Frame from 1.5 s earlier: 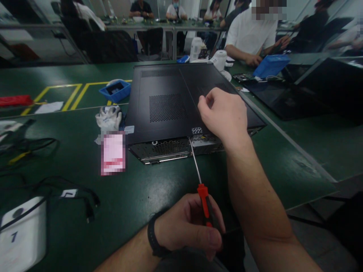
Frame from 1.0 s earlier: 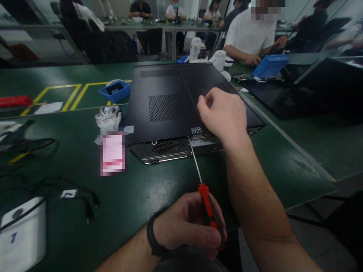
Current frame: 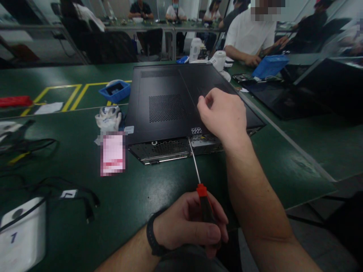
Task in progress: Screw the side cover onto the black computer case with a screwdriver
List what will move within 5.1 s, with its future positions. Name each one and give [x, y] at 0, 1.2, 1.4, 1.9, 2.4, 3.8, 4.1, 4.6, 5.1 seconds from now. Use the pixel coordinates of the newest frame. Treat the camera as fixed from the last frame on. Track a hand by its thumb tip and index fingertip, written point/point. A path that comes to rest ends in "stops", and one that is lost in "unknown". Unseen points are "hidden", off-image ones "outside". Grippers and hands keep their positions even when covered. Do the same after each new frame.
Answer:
orange and black screwdriver: [202, 190] [202, 191] [201, 193] [212, 190] [214, 192] [212, 190] [213, 187] stops
left hand: [217, 236]/[223, 223] [217, 246]/[214, 220] [214, 238]/[213, 216] [185, 173]/[181, 166] [182, 148]/[182, 126] stops
right hand: [202, 98]/[205, 105] [213, 246]/[226, 204] [200, 234]/[207, 215] [227, 221]/[222, 206] [224, 211]/[224, 203] [224, 221]/[232, 203] [227, 216]/[229, 200] [225, 214]/[228, 197] [224, 211]/[228, 198]

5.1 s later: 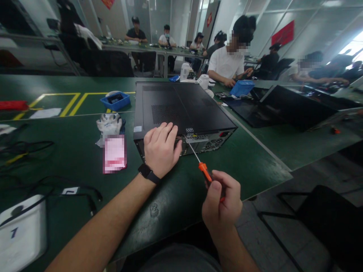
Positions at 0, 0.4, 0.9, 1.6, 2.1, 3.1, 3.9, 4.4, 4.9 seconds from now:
right hand: [212, 183]/[214, 173] [210, 183]/[212, 174] [212, 182]/[211, 174] [204, 184]/[214, 173] [207, 185]/[211, 175] [210, 186]/[217, 175] [208, 187]/[212, 174] stops

